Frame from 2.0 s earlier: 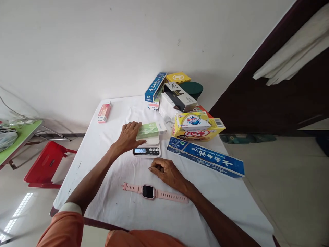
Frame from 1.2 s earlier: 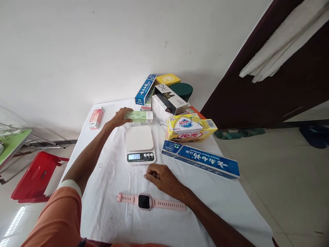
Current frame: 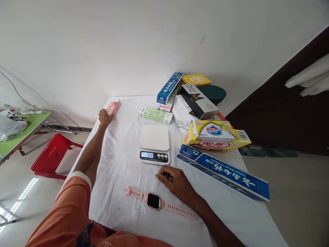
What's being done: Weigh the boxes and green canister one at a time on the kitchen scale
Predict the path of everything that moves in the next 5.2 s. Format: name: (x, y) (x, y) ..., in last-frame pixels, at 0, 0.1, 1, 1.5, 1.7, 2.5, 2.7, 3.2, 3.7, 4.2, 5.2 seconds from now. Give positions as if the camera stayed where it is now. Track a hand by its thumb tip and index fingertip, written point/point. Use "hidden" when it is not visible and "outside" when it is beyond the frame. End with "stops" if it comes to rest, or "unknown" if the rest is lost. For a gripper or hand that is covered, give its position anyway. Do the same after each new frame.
pink and white carton: (112, 108) (111, 108) (157, 137) (156, 136) (156, 136) (156, 136) (157, 136) (162, 116) (161, 111) stops
small white and yellow soap box: (215, 131) (215, 131) (215, 131) (215, 131) (215, 131) (215, 131) (215, 131) (215, 131) (215, 131) (215, 131) (151, 135)
left hand: (113, 115)/(108, 111) (111, 115)/(105, 112) (147, 143)/(147, 131) (119, 128)/(126, 130) (120, 129)/(126, 131) (148, 142)/(143, 127) (153, 146)/(153, 130) (153, 122)/(158, 113) (154, 114)/(160, 105) (186, 130)/(182, 117) (151, 144)/(148, 130)

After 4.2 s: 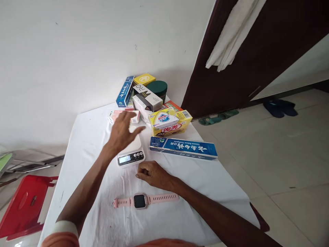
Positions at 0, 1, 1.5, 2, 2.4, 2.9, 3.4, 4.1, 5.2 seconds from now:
small white and yellow soap box: (164, 118) (121, 141) (125, 140) (126, 141) (126, 141) (127, 141) (93, 127) hidden (82, 128)
yellow snack box with red lettering: (171, 125) (171, 125) (171, 125) (171, 125) (171, 125) (171, 125) (171, 125) (171, 125) (177, 121)
left hand: (143, 127)/(137, 117) (121, 150)/(116, 138) (125, 150)/(119, 137) (98, 147)/(100, 147) (100, 148)/(101, 147) (127, 151)/(125, 133) (94, 136)/(92, 128) unknown

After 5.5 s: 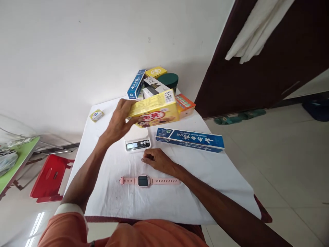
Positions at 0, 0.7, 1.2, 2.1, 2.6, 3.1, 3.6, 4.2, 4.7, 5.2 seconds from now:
yellow snack box with red lettering: (153, 110) (130, 123) (130, 123) (130, 123) (111, 115) (85, 107) (93, 110) stops
long blue toothpaste box: (190, 140) (190, 140) (190, 140) (190, 140) (190, 140) (190, 140) (190, 140) (190, 140) (191, 138) (150, 129)
left hand: (143, 117)/(140, 105) (119, 128)/(116, 114) (103, 135)/(106, 137) (120, 130)/(110, 115) (103, 122)/(98, 115) (83, 112)/(77, 107) (89, 112)/(86, 108) (103, 109)/(96, 103) (184, 144)/(185, 133) (147, 137)/(147, 126)

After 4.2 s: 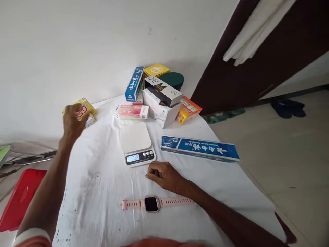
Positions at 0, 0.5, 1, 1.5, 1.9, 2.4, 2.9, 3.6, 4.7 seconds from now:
long blue toothpaste box: (199, 148) (199, 147) (157, 142) (132, 138) (132, 141) (132, 141) (134, 140) (84, 134) (84, 133)
left hand: (93, 114)/(84, 106) (193, 156)/(193, 143) (155, 153)/(154, 138) (131, 147)/(130, 135) (95, 144)/(91, 138) (88, 152)/(84, 147) (134, 148)/(130, 132) (89, 138)/(85, 130) (125, 119)/(129, 106)

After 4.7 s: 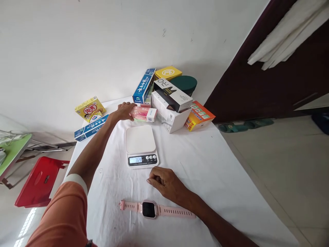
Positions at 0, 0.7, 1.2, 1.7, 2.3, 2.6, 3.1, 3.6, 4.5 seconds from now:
pink and white carton: (142, 113) (129, 131) (141, 140) (138, 142) (138, 142) (138, 142) (135, 137) (93, 117) (91, 119)
left hand: (132, 120)/(136, 107) (125, 140)/(121, 129) (137, 149)/(134, 136) (103, 143)/(106, 142) (106, 145)/(108, 143) (132, 148)/(125, 130) (133, 147)/(131, 134) (94, 123)/(91, 116) (132, 122)/(129, 109)
right hand: (149, 179)/(155, 185) (147, 179)/(153, 185) (147, 181)/(152, 186) (146, 186)/(157, 191) (147, 185)/(155, 190) (147, 185)/(155, 189) (147, 183)/(155, 189) stops

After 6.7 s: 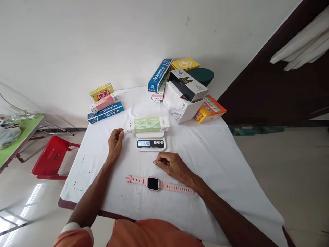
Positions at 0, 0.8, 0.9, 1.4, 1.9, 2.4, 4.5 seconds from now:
green and white carton: (148, 125) (148, 125) (148, 125) (138, 120) (106, 122) (107, 117) (108, 118)
black and white R&O box: (188, 84) (188, 84) (188, 84) (188, 84) (188, 84) (188, 84) (153, 122)
left hand: (123, 132)/(123, 131) (137, 120)/(135, 110) (147, 125)/(144, 110) (136, 128)/(136, 117) (107, 127)/(104, 119) (108, 123)/(106, 115) (143, 129)/(147, 119)

